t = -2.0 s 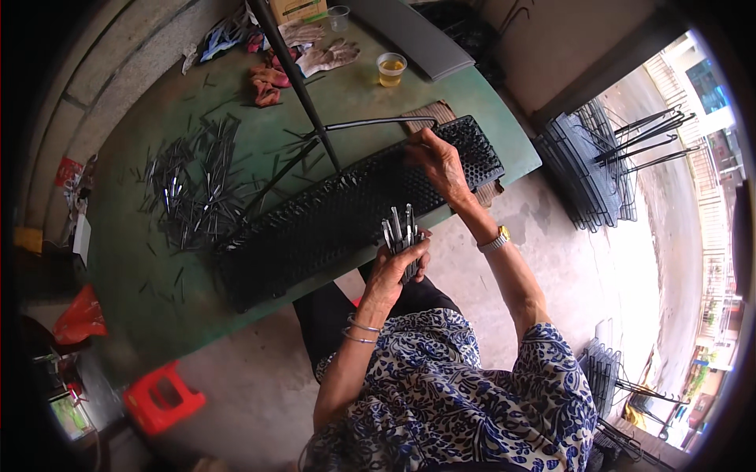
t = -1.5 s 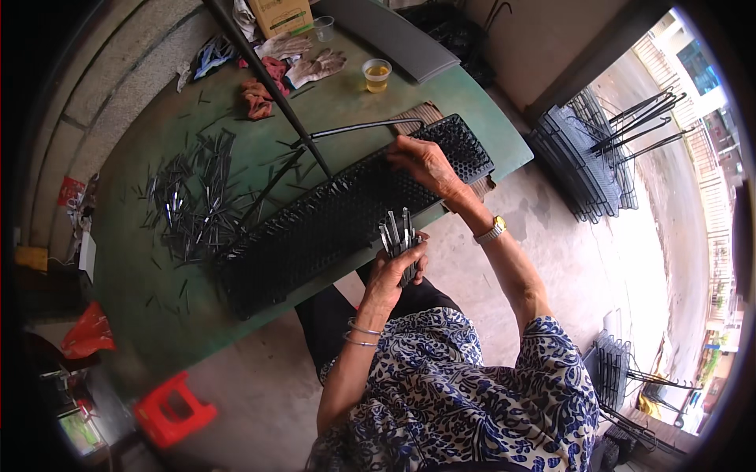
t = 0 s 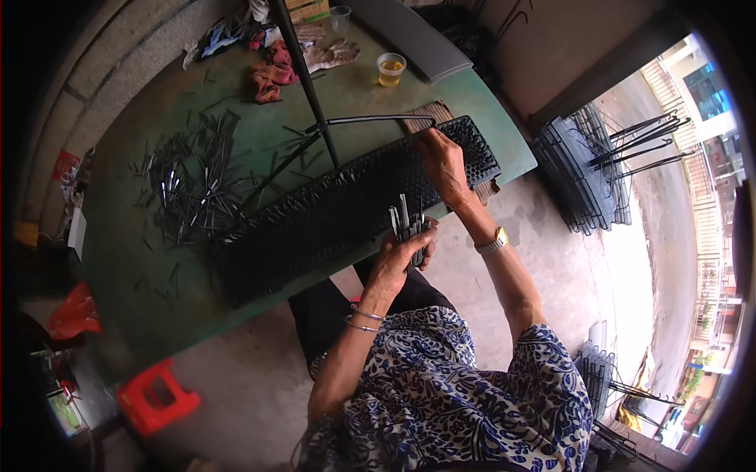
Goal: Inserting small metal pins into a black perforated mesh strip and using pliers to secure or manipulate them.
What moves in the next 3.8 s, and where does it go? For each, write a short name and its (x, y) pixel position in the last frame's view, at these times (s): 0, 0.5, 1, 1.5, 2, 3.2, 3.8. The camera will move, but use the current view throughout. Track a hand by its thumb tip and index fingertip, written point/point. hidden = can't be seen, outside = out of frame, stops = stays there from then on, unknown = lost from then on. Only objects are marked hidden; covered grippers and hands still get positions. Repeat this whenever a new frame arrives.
left hand: (432, 231)/(434, 228) (437, 226)/(438, 222) (435, 218)/(436, 221) (440, 224)/(440, 225) (445, 226)/(441, 228) (437, 215)/(433, 218) (441, 226)/(440, 224)
right hand: (418, 143)/(420, 139) (424, 155)/(424, 143) (440, 142)/(445, 137) (419, 149)/(420, 143) (422, 195)/(423, 190) (449, 139)/(452, 135) (427, 139)/(429, 133)

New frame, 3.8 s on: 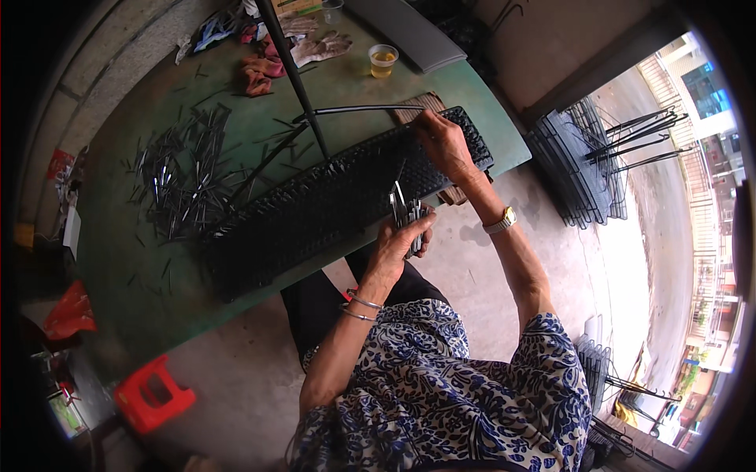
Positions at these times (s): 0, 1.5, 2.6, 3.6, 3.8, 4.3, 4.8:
bundle of small metal pins: (406, 217) (414, 218) (396, 233) (416, 219) (418, 217) (421, 218) (424, 219)
left hand: (432, 217)/(431, 216) (440, 221)/(437, 221) (417, 235)/(421, 232) (438, 219)/(440, 217) (441, 221)/(443, 220) stops
right hand: (418, 130)/(420, 124) (445, 141)/(445, 134) (418, 204)/(403, 186) (429, 131)/(432, 124) (425, 148)/(425, 139) (419, 189)/(419, 190) (424, 190)/(423, 186)

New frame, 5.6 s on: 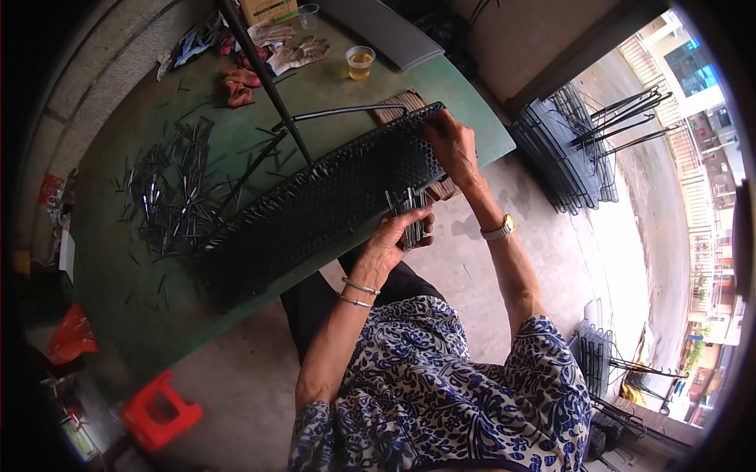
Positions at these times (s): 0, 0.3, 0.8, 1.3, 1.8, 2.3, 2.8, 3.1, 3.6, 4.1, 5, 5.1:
bundle of small metal pins: (409, 215) (405, 214) (396, 212) stops
left hand: (427, 207)/(429, 206) (418, 203)/(423, 198) (411, 202)/(414, 198) (415, 203)/(416, 198) (410, 202)/(411, 197) (404, 201)/(406, 194) (411, 202)/(413, 197) (410, 200)/(411, 196) (408, 199)/(410, 196) (408, 202)/(415, 201) (409, 207)/(415, 212) (412, 207)/(418, 211)
right hand: (428, 127)/(431, 120) (423, 129)/(426, 125) (421, 136)/(420, 122) (415, 192)/(414, 192) (418, 191)/(412, 190) (453, 141)/(453, 142) (438, 127)/(441, 123) (433, 127)/(432, 122) (431, 132)/(429, 124) (416, 194)/(415, 196) stops

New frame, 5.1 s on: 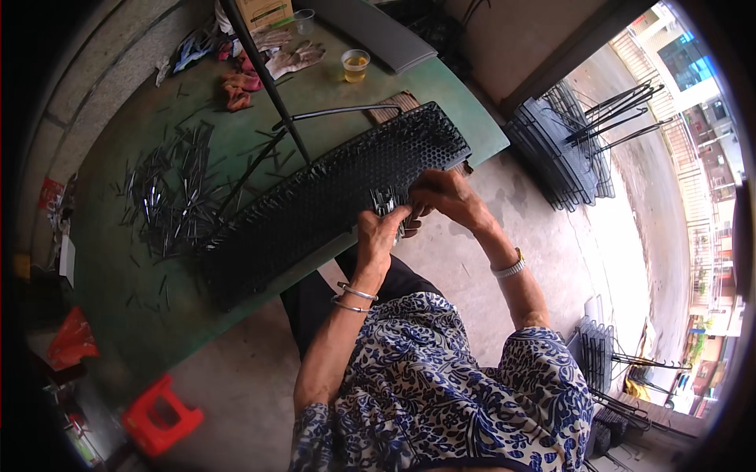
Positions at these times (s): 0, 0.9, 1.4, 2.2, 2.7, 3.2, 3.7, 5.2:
left hand: (409, 203)/(415, 207) (412, 201)/(415, 196) (409, 200)/(409, 196) (410, 199)/(411, 195) (412, 203)/(412, 197) (410, 205)/(412, 199) (403, 197)/(405, 193) (400, 201)/(403, 199)
right hand: (417, 193)/(414, 194) (448, 128)/(450, 127) (444, 127)/(444, 124) (434, 139)/(438, 129) (417, 190)/(416, 192) (415, 192)/(413, 193) (438, 144)/(437, 143) (429, 136)/(429, 129)

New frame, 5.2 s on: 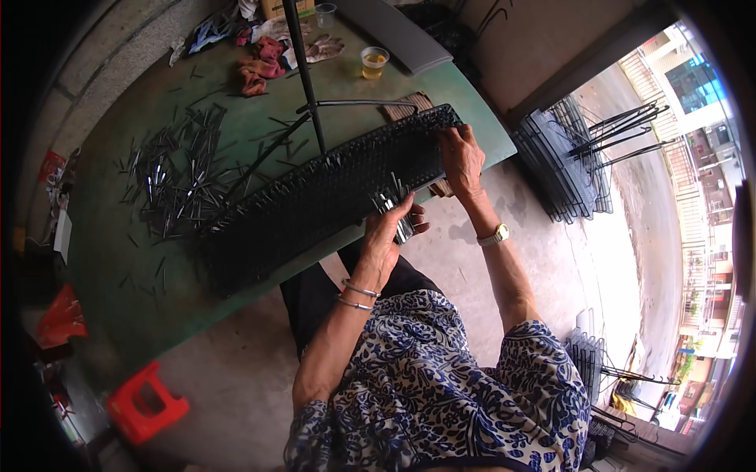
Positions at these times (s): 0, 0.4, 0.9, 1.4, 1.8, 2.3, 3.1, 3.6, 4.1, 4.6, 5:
right hand: (442, 137)/(441, 131) (419, 191)/(419, 189) (428, 176)/(427, 177) (434, 123)/(435, 122) (427, 128)/(429, 123) (423, 132)/(422, 125) (426, 129)/(427, 123) (419, 162)/(424, 160) (419, 190)/(418, 191) (449, 129)/(450, 129) (445, 127)/(445, 123)

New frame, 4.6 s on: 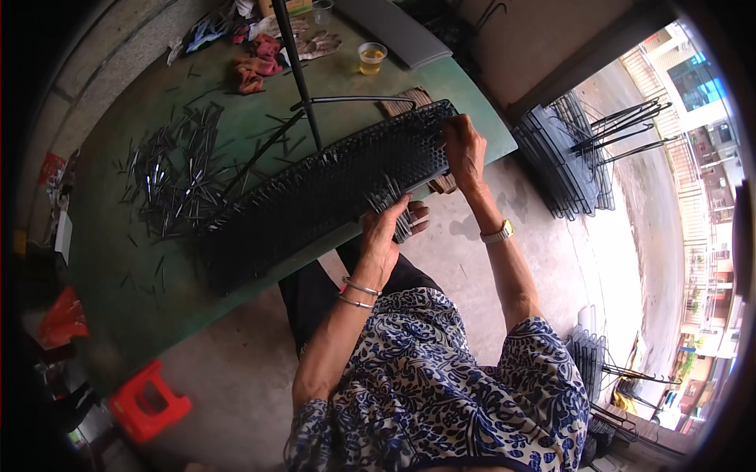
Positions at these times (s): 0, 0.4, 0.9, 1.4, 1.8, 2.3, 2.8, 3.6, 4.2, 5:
right hand: (447, 124)/(448, 124) (442, 122)/(442, 119) (434, 128)/(433, 122) (434, 130)/(435, 127) (428, 124)/(435, 123) (425, 124)/(430, 123) (424, 139)/(428, 133) (432, 147)/(433, 146) (425, 124)/(429, 119) (416, 128)/(416, 122)

